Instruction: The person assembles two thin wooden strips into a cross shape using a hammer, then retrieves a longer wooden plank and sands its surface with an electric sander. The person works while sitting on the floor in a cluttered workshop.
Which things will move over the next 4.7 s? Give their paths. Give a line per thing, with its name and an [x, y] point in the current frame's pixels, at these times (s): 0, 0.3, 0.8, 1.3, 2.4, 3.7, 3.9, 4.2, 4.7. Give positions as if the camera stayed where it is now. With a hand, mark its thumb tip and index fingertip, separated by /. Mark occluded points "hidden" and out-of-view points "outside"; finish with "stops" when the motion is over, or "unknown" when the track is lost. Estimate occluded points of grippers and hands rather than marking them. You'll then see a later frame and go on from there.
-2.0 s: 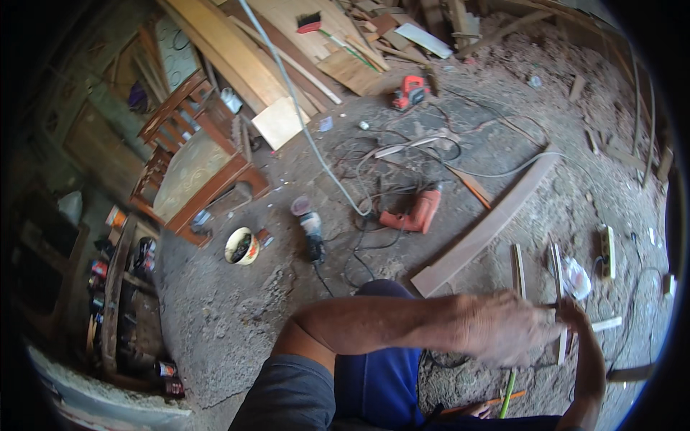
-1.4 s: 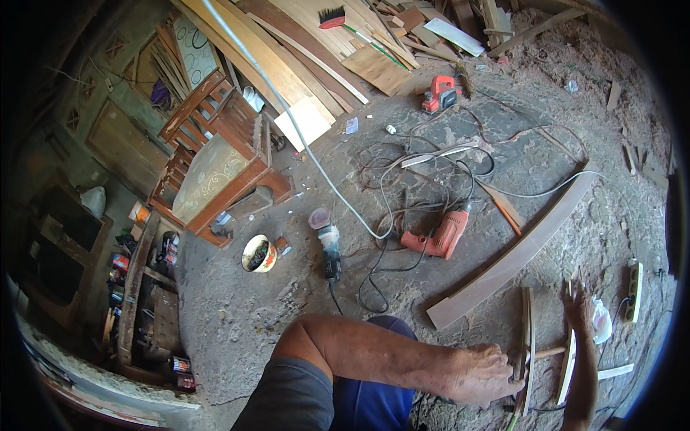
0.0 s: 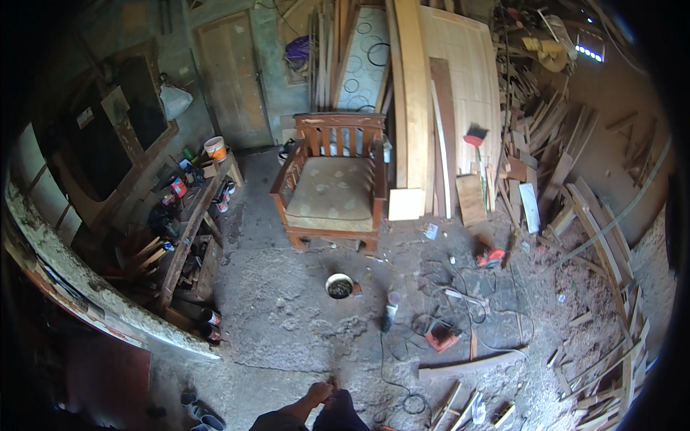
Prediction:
left hand: [331, 386]/[332, 389] [269, 371]/[270, 372] [241, 367]/[241, 373] [217, 289]/[218, 294] [227, 196]/[228, 200] [293, 128]/[293, 130] [306, 110]/[306, 113] [326, 81]/[327, 82] [331, 82]/[330, 85]
right hand: [421, 411]/[419, 412] [398, 401]/[397, 403] [384, 364]/[385, 370] [272, 233]/[272, 232] [298, 146]/[301, 146] [319, 135]/[322, 138] stops

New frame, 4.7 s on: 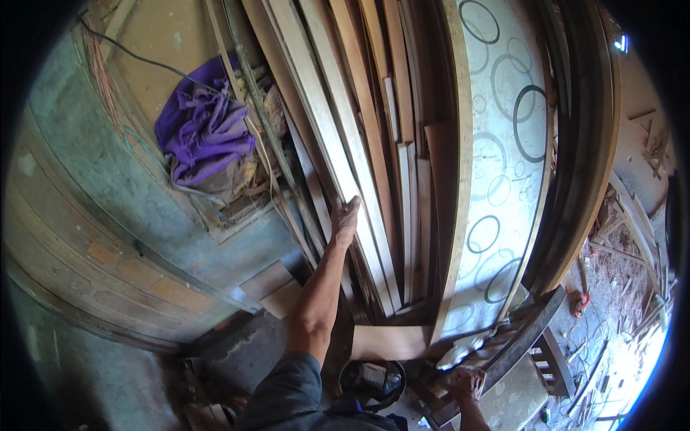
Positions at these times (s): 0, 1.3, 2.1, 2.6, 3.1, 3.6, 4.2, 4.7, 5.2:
long thick pale wooden plank: [339, 164] [331, 164] [379, 183] [418, 214] stops
left hand: [358, 197]/[344, 197] [351, 202]/[346, 206] [393, 205]/[378, 198] [416, 218]/[415, 212] [335, 215]/[336, 216] [334, 241]/[334, 244] [386, 270]/[384, 269] [382, 302]/[381, 297] [396, 272]/[393, 265]
right hand: [453, 376]/[456, 376] [455, 378]/[455, 375] [457, 376]/[458, 374] [461, 379]/[462, 375] [460, 380]/[462, 375] [463, 381]/[464, 377] [468, 383]/[470, 379] [464, 383]/[465, 378] [457, 379]/[458, 377]

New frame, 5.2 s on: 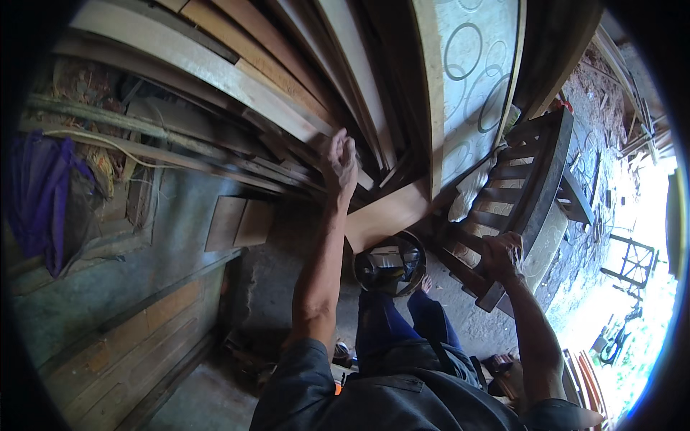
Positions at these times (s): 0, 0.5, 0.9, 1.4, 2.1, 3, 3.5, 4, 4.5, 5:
long flat pale wooden strip: [379, 76] [379, 76] [379, 76] [379, 76] [351, 61] [317, 49] [297, 43] [213, 32] [94, 35] hidden
long tan wooden plank: hidden [275, 20] outside outside outside stops
left hand: [353, 139]/[344, 131] [360, 75]/[321, 73] [343, 94]/[319, 85] [341, 96]/[296, 89] [367, 72]/[342, 63] [283, 67]/[293, 75] [283, 65]/[293, 64] [240, 70]/[250, 68] unknown

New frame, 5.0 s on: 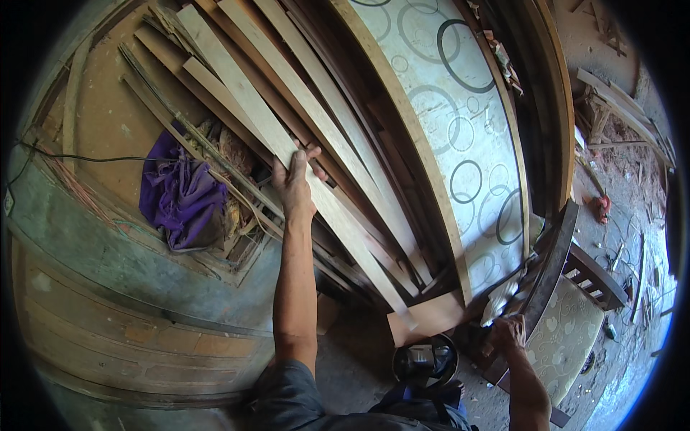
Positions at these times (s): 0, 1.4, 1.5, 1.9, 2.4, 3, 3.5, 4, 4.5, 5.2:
long flat pale wooden strip: [293, 162] [431, 335] [450, 337] [497, 345] [529, 362] [422, 384] [435, 382] [488, 405] [520, 429] [578, 394]
left hand: [298, 150]/[296, 141] [373, 277]/[417, 263] [392, 270]/[427, 255] [486, 326]/[504, 320] [477, 405]/[482, 391] [395, 360]/[405, 353] [399, 316]/[415, 320] [383, 300]/[407, 302] [405, 335]/[423, 330] [576, 399]/[574, 402]
right hand: [495, 330]/[494, 328] outside/[493, 423] outside/[501, 428] outside [507, 413]/[527, 395] [440, 423]/[452, 398] [439, 424]/[456, 402] [499, 425]/[512, 408] outside outside

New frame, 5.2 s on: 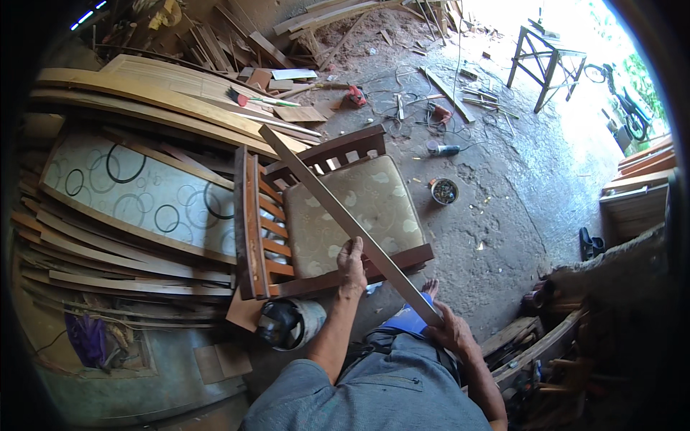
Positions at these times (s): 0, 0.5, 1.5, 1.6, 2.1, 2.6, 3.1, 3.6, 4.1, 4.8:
long flat pale wooden strip: [358, 234] [482, 190] [441, 129] [437, 123] [410, 111] [369, 87] [343, 81] [342, 71] [342, 58] [357, 50]
narrow whitish wooden strip: [275, 123] [275, 123] [275, 123] [275, 123] [275, 123] [275, 123] [244, 146] [247, 152] [282, 98] [357, 68]
left hand: [359, 238]/[365, 242] [434, 242]/[434, 245] [391, 184]/[393, 188] [383, 173]/[385, 176] [354, 155]/[355, 158] [297, 117]/[301, 117] [236, 134]/[233, 140] [223, 143]/[226, 147] [239, 84]/[241, 90] [326, 35]/[333, 36]
right hand: [428, 327]/[436, 305] [506, 263]/[516, 247] [482, 150]/[484, 146] [480, 145]/[481, 142] [456, 125]/[456, 122] [428, 99]/[425, 90] [399, 85]/[402, 80] [379, 75]/[384, 73] [373, 70]/[378, 67] [384, 70]/[392, 68]

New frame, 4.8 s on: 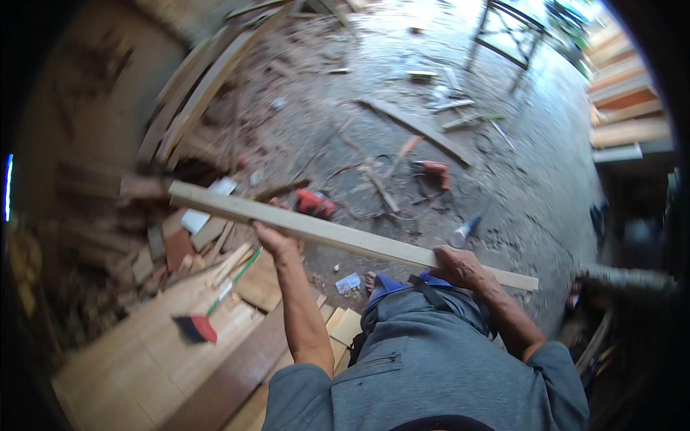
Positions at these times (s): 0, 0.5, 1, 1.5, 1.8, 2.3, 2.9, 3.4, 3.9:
long flat pale wooden strip: [350, 239] [437, 215] [543, 112] [591, 211] [557, 187] [581, 152] [537, 105] [523, 159] [490, 173]
narrow whitish wooden strip: [350, 244] [431, 220] [538, 112] [587, 212] [552, 188] [576, 154] [534, 107] [516, 156] [490, 174]
left hand: [252, 216]/[263, 203] [327, 159]/[360, 153] [547, 161]/[530, 114] [491, 204]/[499, 174] [502, 199]/[501, 181] [533, 189]/[529, 174] [553, 159]/[542, 156] [558, 183]/[561, 190] [543, 191]/[541, 199]
right hand: [432, 275]/[436, 254] [490, 275]/[495, 256] [519, 205]/[525, 192] [536, 187]/[537, 180] [544, 180]/[537, 177] [587, 147]/[584, 145] [554, 134]/[546, 137] [549, 137]/[546, 140] [512, 117]/[509, 118]

